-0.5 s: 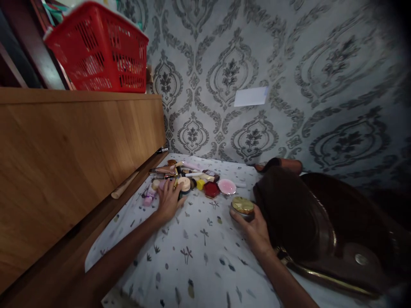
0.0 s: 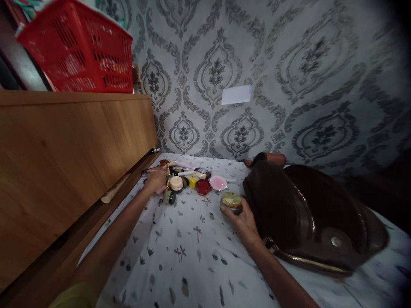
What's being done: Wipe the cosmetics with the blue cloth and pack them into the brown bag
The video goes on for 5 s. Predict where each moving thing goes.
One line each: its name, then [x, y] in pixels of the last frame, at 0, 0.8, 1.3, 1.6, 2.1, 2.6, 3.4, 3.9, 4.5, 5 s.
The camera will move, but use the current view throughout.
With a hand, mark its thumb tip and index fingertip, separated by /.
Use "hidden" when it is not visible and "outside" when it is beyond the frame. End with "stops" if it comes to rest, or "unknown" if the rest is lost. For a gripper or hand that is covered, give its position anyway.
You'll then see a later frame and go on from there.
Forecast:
frosted jar with gold lid: [231, 203] [232, 203] [232, 207] [235, 214] [235, 212] [233, 213] [230, 214] [230, 215] [229, 213] [230, 224]
blue cloth: hidden [160, 141] [139, 209] [152, 205] [173, 198] [158, 206] [127, 222] [163, 173] [160, 163] [228, 225]
small dark jar with green lid: [170, 198] [170, 198] [170, 198] [170, 198] [179, 195] [184, 194] [194, 192] stops
left hand: [169, 180]/[166, 175] [152, 143]/[153, 144] [146, 205]/[140, 196] [158, 188]/[156, 180] [176, 201]/[178, 188] [200, 199]/[212, 192] [128, 211]/[123, 213] [163, 162]/[162, 166] [155, 157]/[160, 158] [233, 223]/[236, 215]
right hand: [221, 204]/[229, 196] [223, 206]/[229, 198] [223, 211]/[230, 201] [226, 217]/[232, 206] [224, 218]/[230, 206] [223, 221]/[231, 205] [220, 221]/[228, 206] [221, 222]/[228, 207] [221, 222]/[227, 205] [217, 231]/[225, 200]

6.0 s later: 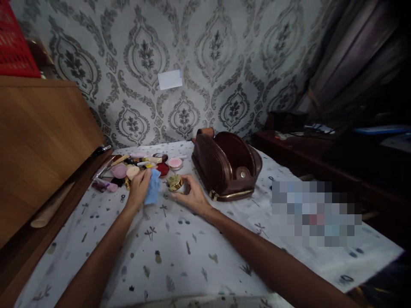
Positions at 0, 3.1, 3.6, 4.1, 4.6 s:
frosted jar with gold lid: [176, 184] [177, 189] [176, 186] [173, 190] [176, 193]
blue cloth: [152, 187] [164, 183] [168, 184] [165, 186] [166, 187]
left hand: [150, 168]/[156, 171] [171, 183]/[167, 176] [182, 199]/[170, 166] [176, 191]/[174, 177] [176, 192]/[175, 180]
right hand: [171, 194]/[178, 179] [174, 202]/[172, 187] [177, 187]/[175, 182] [178, 182]/[171, 186] [177, 185]/[174, 182]

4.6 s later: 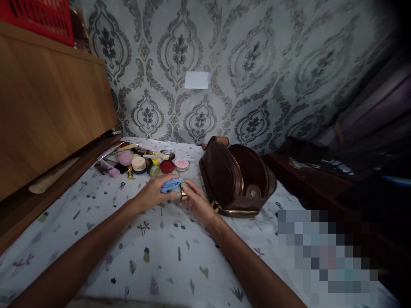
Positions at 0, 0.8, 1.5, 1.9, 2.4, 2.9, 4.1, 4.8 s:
frosted jar with gold lid: [180, 193] [175, 190] [171, 186] [182, 183] [178, 182] [183, 184] [225, 159] hidden
blue cloth: [171, 185] [168, 185] [159, 185] [170, 192] [166, 190] [165, 188] [224, 171] [222, 171]
left hand: [180, 193]/[181, 180] [173, 173]/[173, 183] [165, 167]/[166, 180] [178, 183]/[174, 170] [169, 177]/[171, 174] [177, 193]/[173, 174] [216, 171]/[237, 164] [214, 172]/[232, 163]
right hand: [183, 186]/[179, 181] [177, 192]/[176, 181] [173, 196]/[178, 180] [189, 179]/[184, 183] [177, 191]/[183, 176] [186, 183]/[182, 181] [217, 159]/[220, 156] [215, 163]/[216, 159]

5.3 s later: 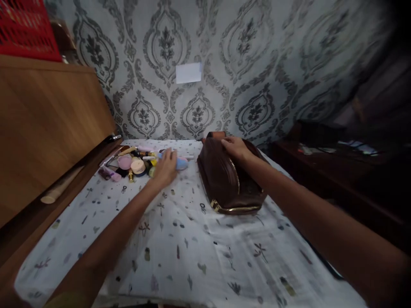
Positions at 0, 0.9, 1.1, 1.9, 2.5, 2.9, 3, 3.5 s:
blue cloth: [180, 163] [166, 185] [169, 189] [156, 191] [165, 201] [152, 202] [151, 200] [164, 196]
red jar with rose-gold lid: [166, 174] [164, 189] [165, 189] [168, 190] [173, 192] [165, 198] [165, 195] [175, 188]
left hand: [176, 169]/[179, 153] [174, 183]/[173, 179] [173, 192]/[180, 180] [161, 178]/[162, 176] [170, 193]/[172, 176] [161, 184]/[162, 186] [160, 183]/[162, 186] [167, 186]/[167, 178]

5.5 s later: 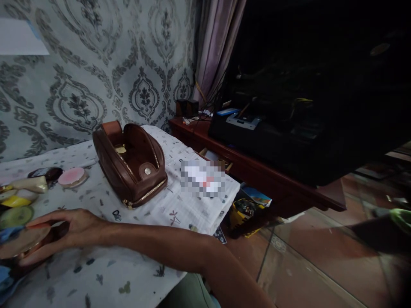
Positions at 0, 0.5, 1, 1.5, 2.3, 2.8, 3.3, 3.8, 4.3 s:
blue cloth: hidden hidden [1, 264] outside [1, 258] [25, 249] [24, 247] [10, 244] outside
red jar with rose-gold lid: hidden [38, 250] [30, 262] [30, 255] [23, 237] [33, 217] [36, 216] [42, 216] [37, 227]

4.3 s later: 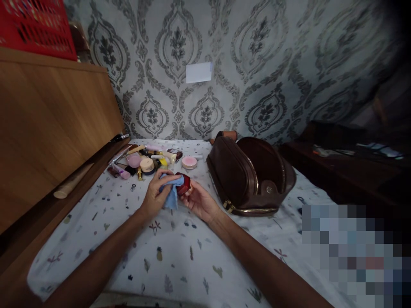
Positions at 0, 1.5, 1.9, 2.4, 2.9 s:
blue cloth: [171, 191] [184, 164] [243, 160] [238, 164] [239, 165]
red jar with rose-gold lid: [184, 185] [204, 166] [259, 131] [239, 163] [237, 165]
left hand: [171, 182]/[180, 176] [183, 159]/[184, 159] [231, 168]/[252, 163] stops
right hand: [188, 179]/[184, 182] [198, 171]/[209, 147] [258, 129]/[261, 128] [237, 163]/[236, 163] [233, 169]/[235, 167]

